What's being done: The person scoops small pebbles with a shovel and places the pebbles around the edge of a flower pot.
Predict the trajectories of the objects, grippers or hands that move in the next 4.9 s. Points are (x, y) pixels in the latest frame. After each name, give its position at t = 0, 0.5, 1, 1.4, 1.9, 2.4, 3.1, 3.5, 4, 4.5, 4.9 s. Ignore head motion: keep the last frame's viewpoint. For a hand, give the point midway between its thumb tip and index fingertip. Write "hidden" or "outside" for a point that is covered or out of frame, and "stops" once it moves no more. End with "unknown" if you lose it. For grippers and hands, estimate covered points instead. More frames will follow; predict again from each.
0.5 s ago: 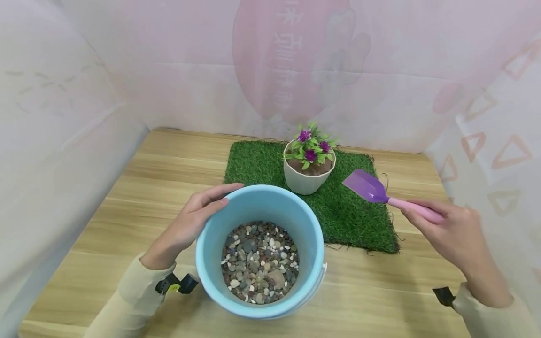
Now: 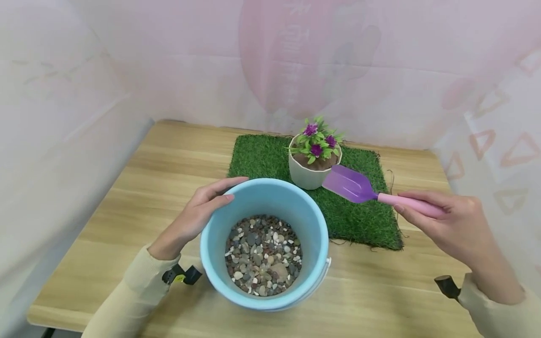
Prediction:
purple shovel with pink handle: (378, 197) (356, 200) (323, 212) (307, 213) (291, 217) (289, 218) (284, 218) (274, 223) (266, 229) (268, 231) (269, 232)
right hand: (390, 204) (372, 205) (336, 217) (312, 220) (292, 223) (299, 222) (288, 225) (275, 228) (261, 233) stops

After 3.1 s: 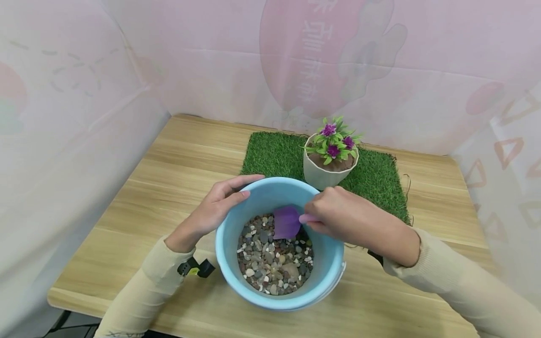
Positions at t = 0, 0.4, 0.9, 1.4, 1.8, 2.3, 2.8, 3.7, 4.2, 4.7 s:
purple shovel with pink handle: (300, 219) (289, 223) (280, 228) (282, 231) (283, 232) (281, 235) (282, 236) (295, 231) (304, 224) (326, 217)
scoop of small pebbles: hidden hidden hidden hidden (256, 239) (250, 242) (248, 242) (255, 233) (265, 224) (285, 211)
right hand: (303, 225) (289, 228) (275, 232) (277, 232) (277, 233) (277, 235) (283, 238) (301, 233) (313, 228) (333, 222)

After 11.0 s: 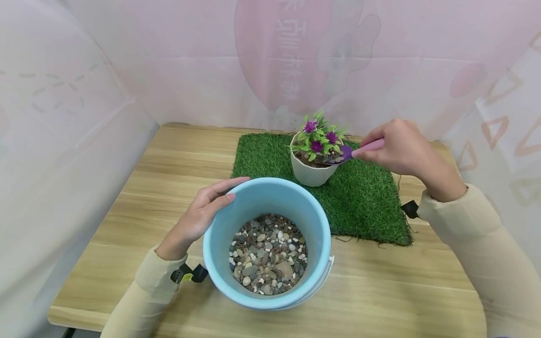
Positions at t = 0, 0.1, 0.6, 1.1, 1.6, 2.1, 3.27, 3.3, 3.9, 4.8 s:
purple shovel with pink handle: (353, 154) (353, 154) (356, 151) (360, 148) (360, 147) (363, 149) (397, 144) (396, 145) (367, 161) (316, 193)
right hand: (349, 155) (349, 155) (350, 154) (356, 149) (355, 149) (358, 150) (403, 148) (403, 148) (374, 165) (321, 195)

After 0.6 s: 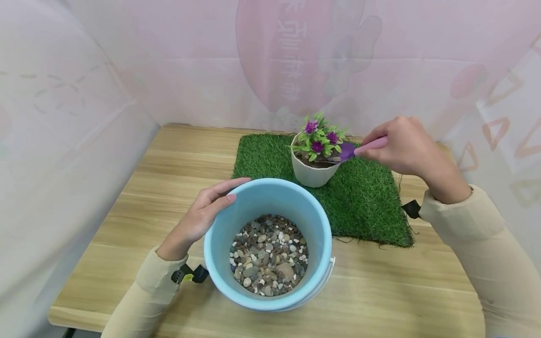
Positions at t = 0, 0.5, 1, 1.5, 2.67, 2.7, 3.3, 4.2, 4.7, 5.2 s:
purple shovel with pink handle: (356, 151) (360, 148) (360, 147) (363, 149) (397, 144) (396, 145) (367, 161) (317, 192) (304, 203) (296, 212)
right hand: (351, 154) (356, 149) (356, 149) (359, 150) (403, 148) (403, 148) (374, 165) (322, 195) (300, 208) (295, 217)

